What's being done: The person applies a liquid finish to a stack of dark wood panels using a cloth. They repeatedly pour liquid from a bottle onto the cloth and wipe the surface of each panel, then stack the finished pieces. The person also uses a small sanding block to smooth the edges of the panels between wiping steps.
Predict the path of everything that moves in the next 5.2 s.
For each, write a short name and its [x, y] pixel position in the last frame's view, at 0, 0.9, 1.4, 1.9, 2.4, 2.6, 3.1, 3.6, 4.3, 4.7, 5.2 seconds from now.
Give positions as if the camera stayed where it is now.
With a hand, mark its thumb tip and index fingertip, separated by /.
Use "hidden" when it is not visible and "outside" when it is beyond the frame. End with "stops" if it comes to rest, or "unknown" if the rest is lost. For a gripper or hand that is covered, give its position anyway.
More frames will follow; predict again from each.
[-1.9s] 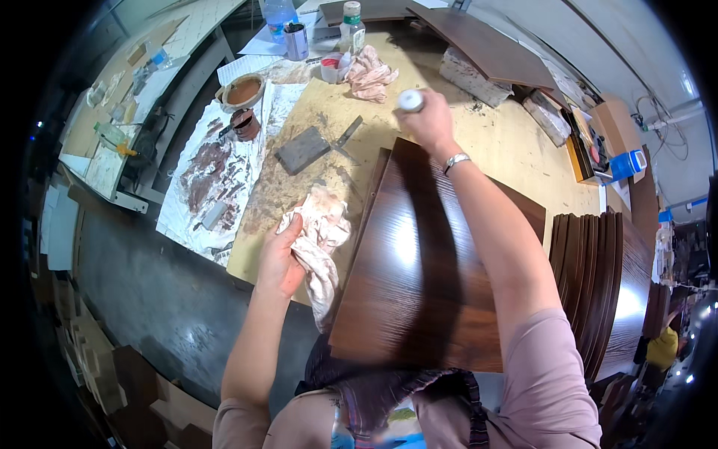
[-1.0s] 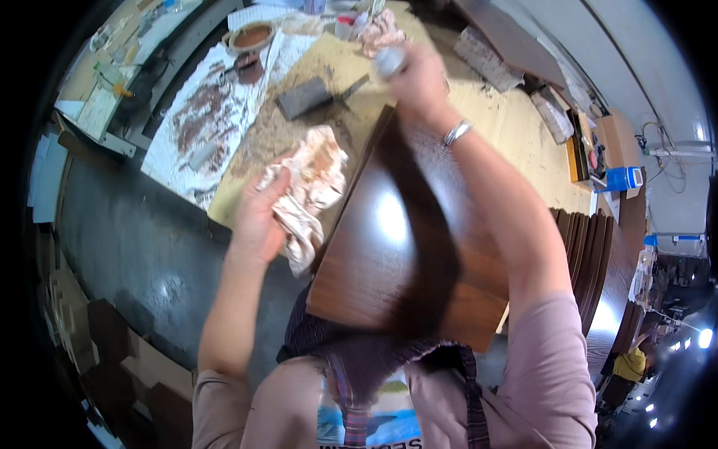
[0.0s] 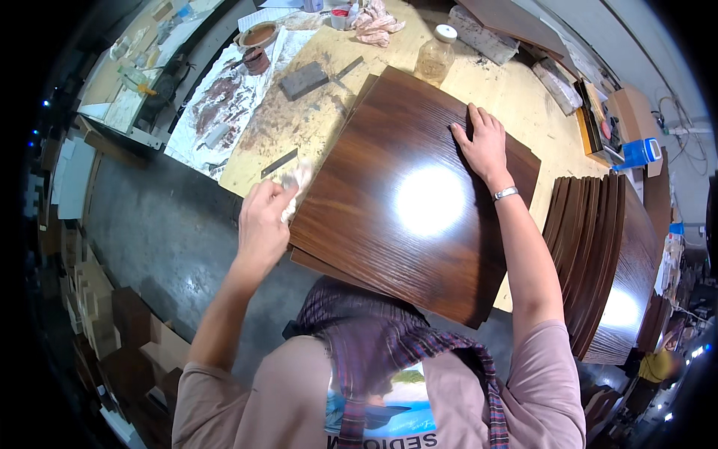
stained white wiping cloth: [294, 189] [319, 216] [298, 211] [314, 193] [312, 179] [302, 190] [280, 206] [274, 189] [390, 251] [264, 184] [332, 117]
glossy dark wood panel: [413, 193] [419, 198] [421, 207] [431, 206] [426, 204] [425, 204] [423, 217] [339, 180] [430, 187] [431, 194] [432, 199]
left hand: [289, 213]/[305, 196] [343, 255]/[350, 229] [299, 211]/[303, 192] [315, 218]/[322, 190] [297, 207]/[319, 202] [282, 209]/[302, 204] [272, 190]/[279, 179] [263, 161]/[271, 149] [391, 262]/[427, 258] [267, 149]/[263, 142] [328, 156]/[342, 148]
right hand: [456, 127]/[474, 106] [450, 156]/[463, 127] [440, 159]/[460, 131] [434, 159]/[456, 133] [393, 207]/[421, 176] [393, 212]/[422, 181] [387, 291]/[389, 269] [609, 185]/[638, 162] [525, 157]/[522, 165] [511, 155]/[505, 166] [507, 152]/[508, 163]

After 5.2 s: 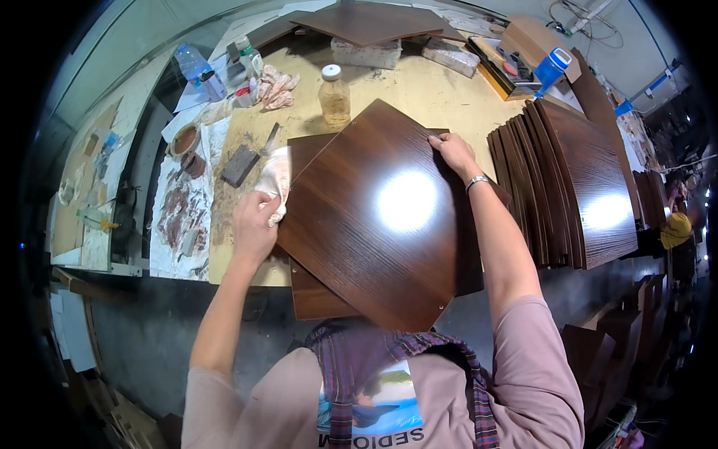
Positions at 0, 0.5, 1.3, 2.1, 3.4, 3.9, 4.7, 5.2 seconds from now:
stained white wiping cloth: [274, 185] [344, 238] [275, 185] [269, 208] [305, 215] [294, 179] [329, 168] [315, 309]
left hand: [285, 219]/[293, 207] [352, 270]/[368, 257] [289, 204]/[276, 192] [284, 198]/[280, 213] [312, 258]/[316, 237] [295, 211]/[290, 192] [345, 193]/[348, 180] [353, 315]/[358, 319]
right hand: [429, 139]/[436, 147] [432, 139]/[439, 148] [431, 138]/[438, 146] [329, 222]/[338, 213] [449, 163]/[466, 158] [444, 163]/[461, 160] [437, 166]/[458, 175] [459, 145]/[484, 160]

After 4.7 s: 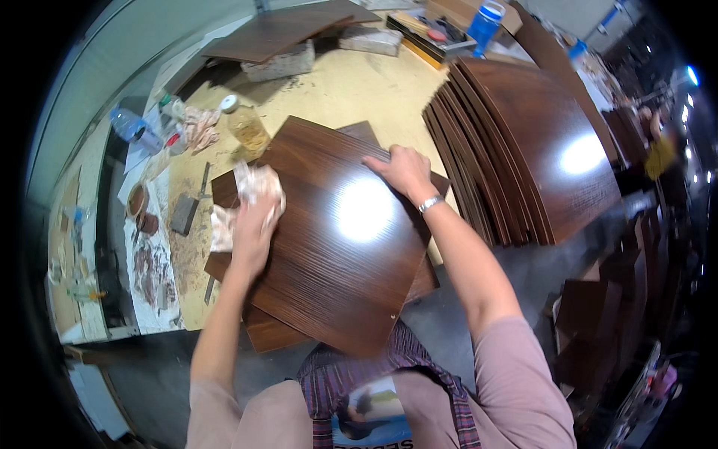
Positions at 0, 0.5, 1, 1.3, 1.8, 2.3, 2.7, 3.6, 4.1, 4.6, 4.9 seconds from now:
stained white wiping cloth: [250, 199] [274, 340] [264, 297] [139, 211] [172, 203] [205, 196] [233, 250] [334, 243] [286, 181] [307, 200] [307, 200]
glossy dark wood panel: [334, 230] [332, 216] [387, 103] [351, 288] [308, 281] [498, 168] [570, 140] [549, 133] stops
left hand: [273, 220]/[273, 204] [310, 339]/[320, 340] [255, 259]/[252, 247] [196, 215]/[193, 192] [196, 219]/[193, 196] [184, 144]/[186, 120] [239, 210]/[242, 196] [373, 285]/[391, 249] [327, 183]/[329, 166] [230, 217]/[230, 214] [173, 282]/[167, 280]
right hand: [364, 162]/[392, 164] [368, 137]/[408, 143] [555, 245]/[562, 231] [492, 236]/[490, 214] [423, 266]/[420, 245] [587, 234]/[569, 217] [616, 184]/[606, 176] [412, 252]/[418, 244] [451, 254]/[462, 228] [546, 141]/[543, 118] [543, 137]/[539, 116]

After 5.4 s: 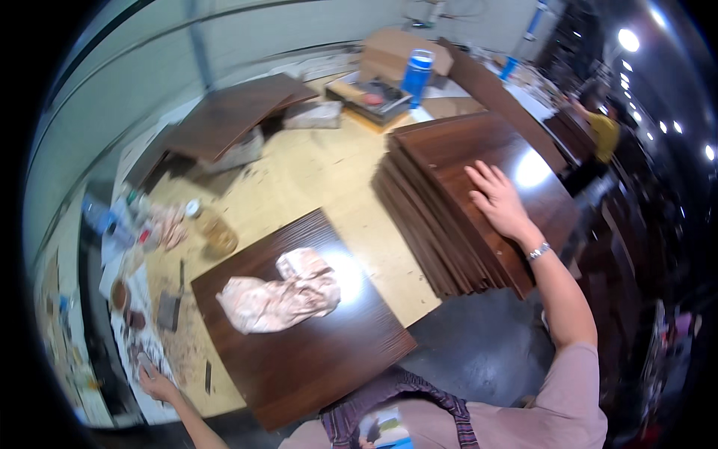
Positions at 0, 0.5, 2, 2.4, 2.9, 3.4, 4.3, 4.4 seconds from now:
glossy dark wood panel: [485, 185] [504, 190] [506, 186] [512, 195] [516, 202] [522, 200] [507, 191] [507, 191]
small pale gray sanding block: [146, 364] [451, 193] [413, 133] [491, 209] [534, 290] [436, 255] [204, 357] [199, 361]
left hand: [156, 361]/[146, 360] [419, 212]/[419, 191] [384, 151]/[382, 137] [442, 238]/[445, 219] [500, 322]/[509, 300] [383, 275]/[382, 264] [206, 358]/[204, 346] [201, 363]/[198, 352]
right hand: [475, 194]/[472, 169] [468, 201]/[470, 174] [467, 203]/[470, 176] [471, 199]/[472, 173] [465, 195]/[466, 170] [462, 201]/[466, 178] [308, 307]/[304, 299] [309, 305]/[307, 298]

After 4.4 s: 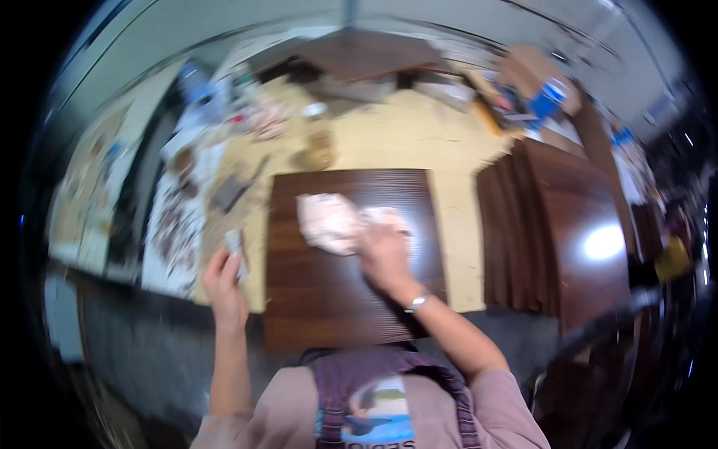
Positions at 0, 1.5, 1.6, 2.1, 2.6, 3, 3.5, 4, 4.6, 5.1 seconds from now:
stained white wiping cloth: [348, 226] [587, 353] [603, 326] [607, 290] [607, 290] [608, 290] [609, 314] [552, 350] [508, 343] [406, 331]
glossy dark wood panel: [578, 228] [557, 237] [547, 238] [522, 246] [523, 244] [516, 243] [538, 243] [554, 235] [558, 218] [558, 218]
small pale gray sanding block: [236, 250] [502, 185] [499, 215] [495, 247] [472, 96] [482, 318] [522, 250] [515, 237] [514, 238] [401, 306]
left hand: [231, 256]/[233, 246] [472, 182]/[476, 183] [461, 215]/[463, 215] [460, 260]/[469, 240] [460, 107]/[458, 95] [453, 321]/[464, 304] [485, 253]/[490, 243] [484, 234]/[485, 223] [477, 242]/[484, 225] [362, 278]/[384, 273]
right hand: [361, 250]/[362, 242] [582, 325]/[587, 330] [588, 319]/[593, 322] [595, 285]/[601, 285] [596, 284]/[602, 285] [596, 284]/[601, 285] [596, 307]/[599, 320] [573, 320]/[562, 330] [517, 324]/[523, 325] [407, 313]/[421, 297]

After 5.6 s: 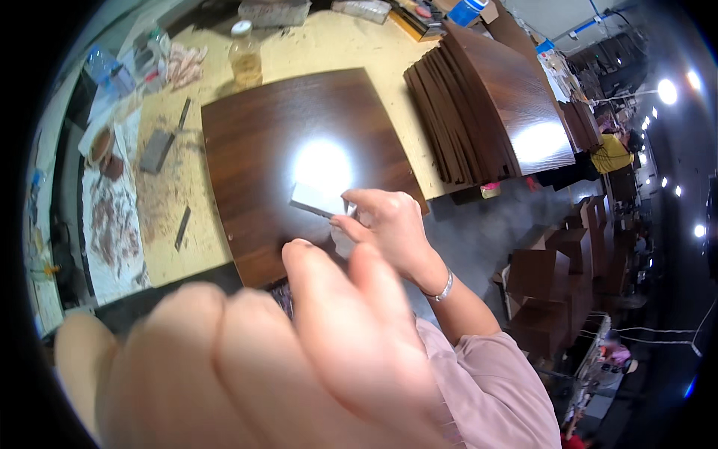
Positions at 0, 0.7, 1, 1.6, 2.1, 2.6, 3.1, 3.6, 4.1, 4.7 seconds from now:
stained white wiping cloth: [344, 237] [314, 276] [311, 280] [340, 265] [336, 234] [330, 224] [324, 216] [291, 190] [348, 203] [367, 167]
small pale gray sanding block: [317, 201] [279, 257] [281, 254] [278, 214] [278, 183] [147, 226] [143, 233] stops
thin dark metal scraper blade: [182, 228] [182, 228] [182, 228] [182, 228] [182, 228] [182, 228] [182, 228] [182, 228] [182, 228] [206, 256]
left hand: [338, 344]/[365, 296] [341, 422]/[390, 386] [345, 420]/[401, 375] [332, 259]/[342, 198] [289, 190]/[280, 169] [158, 221]/[136, 215] [326, 232]/[342, 213] [288, 172]/[287, 154] [344, 216]/[339, 203] [208, 279]/[205, 258]
right hand: [336, 220]/[348, 203] [299, 268]/[310, 257] [304, 266]/[313, 248] [329, 239]/[326, 231] [342, 193]/[346, 193] [329, 181]/[331, 188] [374, 122]/[397, 112] [381, 126]/[394, 145] [381, 123]/[394, 135] [370, 180]/[366, 161]

